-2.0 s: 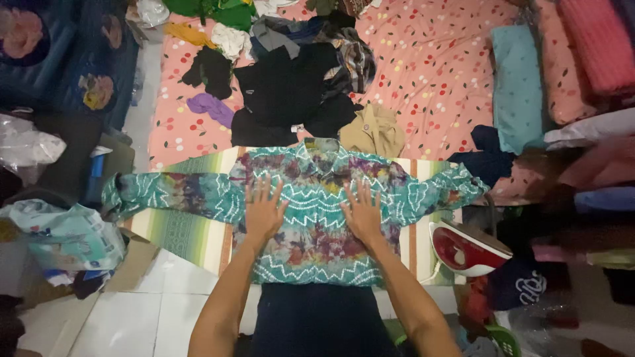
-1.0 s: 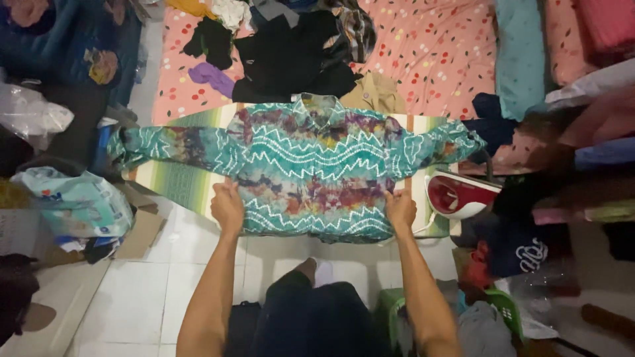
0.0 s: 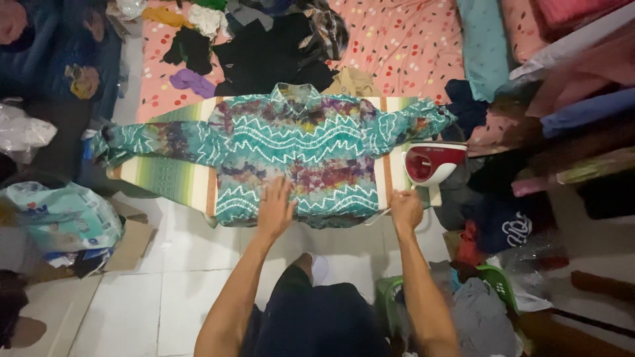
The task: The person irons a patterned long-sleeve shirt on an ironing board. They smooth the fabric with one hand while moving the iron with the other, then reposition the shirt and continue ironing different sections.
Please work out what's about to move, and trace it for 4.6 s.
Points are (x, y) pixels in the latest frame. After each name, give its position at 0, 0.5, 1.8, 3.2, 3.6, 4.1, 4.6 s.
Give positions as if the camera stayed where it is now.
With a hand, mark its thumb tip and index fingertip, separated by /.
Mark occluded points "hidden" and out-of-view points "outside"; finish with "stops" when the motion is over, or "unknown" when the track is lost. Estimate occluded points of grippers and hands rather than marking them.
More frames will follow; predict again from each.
red and white iron: (434, 164) (437, 159) (330, 187) (322, 189) (324, 177) (325, 179) (316, 164)
left hand: (297, 199)/(290, 179) (308, 210)/(309, 190) (303, 209)/(303, 189) (302, 200)/(299, 177) (304, 197)/(300, 175) stops
right hand: (396, 191)/(401, 194) (429, 172)/(442, 172) (323, 176)/(339, 160) (316, 177)/(324, 162) (317, 164)/(323, 148) (317, 169)/(319, 152) (307, 152)/(313, 136)

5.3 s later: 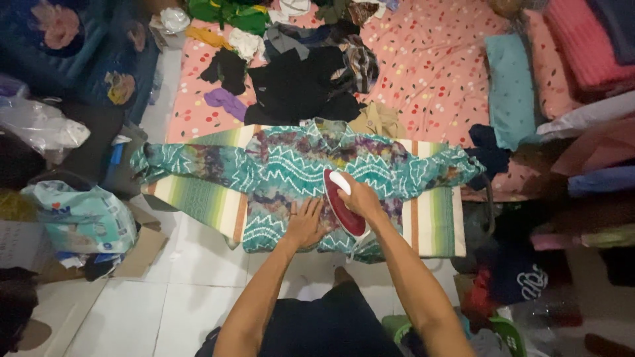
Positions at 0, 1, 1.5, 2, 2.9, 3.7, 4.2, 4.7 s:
red and white iron: (344, 203) (345, 187) (344, 186) (345, 188) (346, 190) (345, 194) (354, 213) (347, 202)
right hand: (338, 192)/(340, 175) (338, 176)/(340, 159) (339, 174)/(342, 158) (342, 175)/(348, 163) (340, 179)/(345, 164) (338, 183)/(342, 167) (347, 203)/(348, 185) (342, 193)/(342, 174)

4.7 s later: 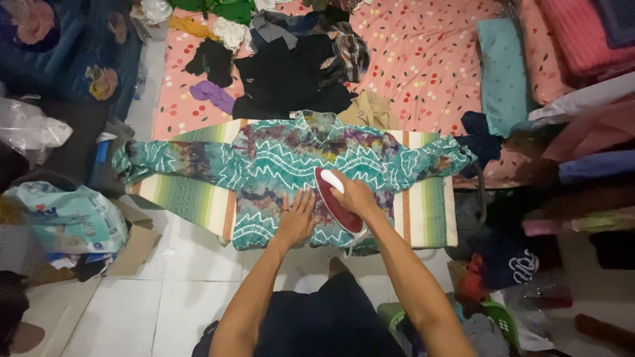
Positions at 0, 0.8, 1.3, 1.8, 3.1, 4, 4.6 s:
red and white iron: (338, 200) (344, 216) (347, 220) (343, 216) (342, 217) (338, 218) (339, 229)
left hand: (319, 220)/(314, 194) (318, 220)/(315, 196) (319, 220)/(314, 196) (314, 207)/(315, 200) (313, 200)/(310, 205) (317, 214)/(308, 202) (319, 235)/(301, 209)
right hand: (333, 191)/(333, 171) (338, 208)/(336, 188) (341, 212)/(339, 193) (337, 208)/(336, 188) (339, 212)/(336, 192) (334, 211)/(332, 192) (336, 224)/(330, 204)

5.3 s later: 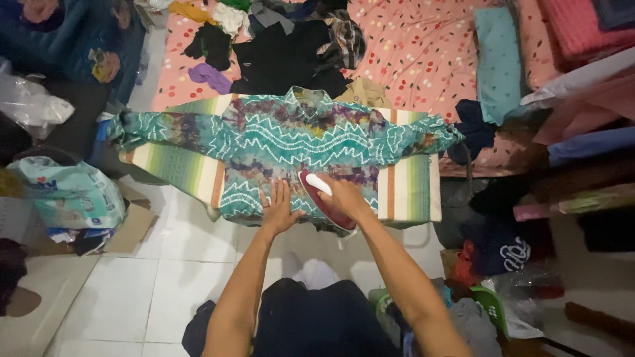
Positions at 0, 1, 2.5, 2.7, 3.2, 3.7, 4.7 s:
red and white iron: (326, 199) (333, 216) (321, 212) (321, 212) (331, 203) (339, 195) (360, 204)
left hand: (306, 210)/(285, 182) (305, 213)/(286, 183) (304, 200)/(306, 178) (305, 200)/(306, 178) (303, 197)/(303, 176) (305, 195)/(306, 174) (315, 195)/(313, 172)
right hand: (319, 196)/(317, 178) (326, 213)/(321, 193) (319, 202)/(329, 186) (318, 201)/(328, 186) (330, 192)/(340, 178) (338, 183)/(349, 170) (360, 191)/(373, 179)

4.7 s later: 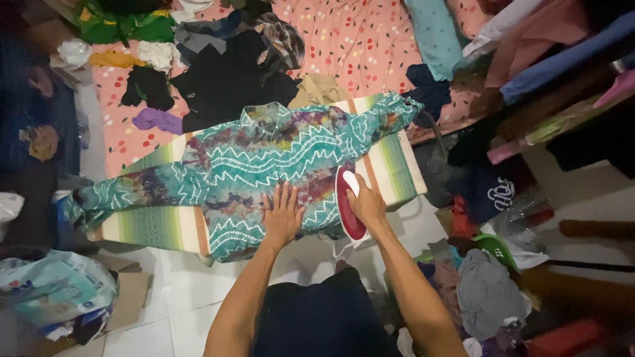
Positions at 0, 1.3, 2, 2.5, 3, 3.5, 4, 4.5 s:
red and white iron: (350, 203) (360, 200) (345, 209) (332, 205) (317, 185) (302, 161) (298, 151) (300, 153)
left hand: (305, 208)/(296, 187) (305, 207)/(295, 186) (313, 220)/(294, 187) (307, 212)/(292, 186) (294, 191)/(287, 172) (285, 172)/(281, 151) (279, 157)/(277, 135) (278, 152)/(274, 131)
right hand: (347, 191)/(355, 175) (358, 188)/(367, 173) (339, 198)/(347, 183) (326, 197)/(329, 178) (308, 174)/(312, 158) (294, 150)/(298, 135) (289, 139)/(293, 125) (292, 142)/(296, 128)

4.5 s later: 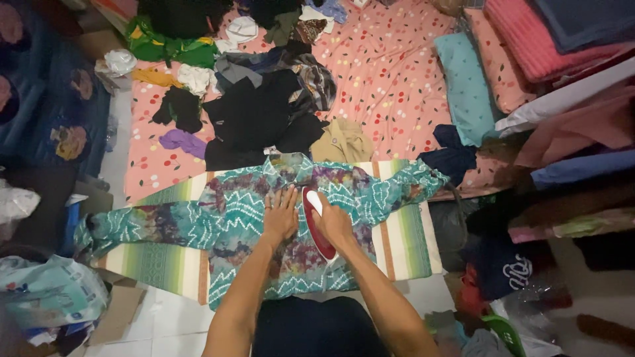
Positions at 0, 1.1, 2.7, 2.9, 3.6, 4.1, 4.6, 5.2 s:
red and white iron: (319, 224) (323, 204) (331, 201) (334, 196) (339, 192) (341, 194) (340, 192) (340, 184)
right hand: (314, 212)/(319, 196) (317, 192)/(323, 177) (328, 189)/(338, 176) (329, 185)/(338, 172) (337, 181)/(347, 168) (342, 179)/(354, 171) (341, 178)/(352, 168) (341, 169)/(353, 159)

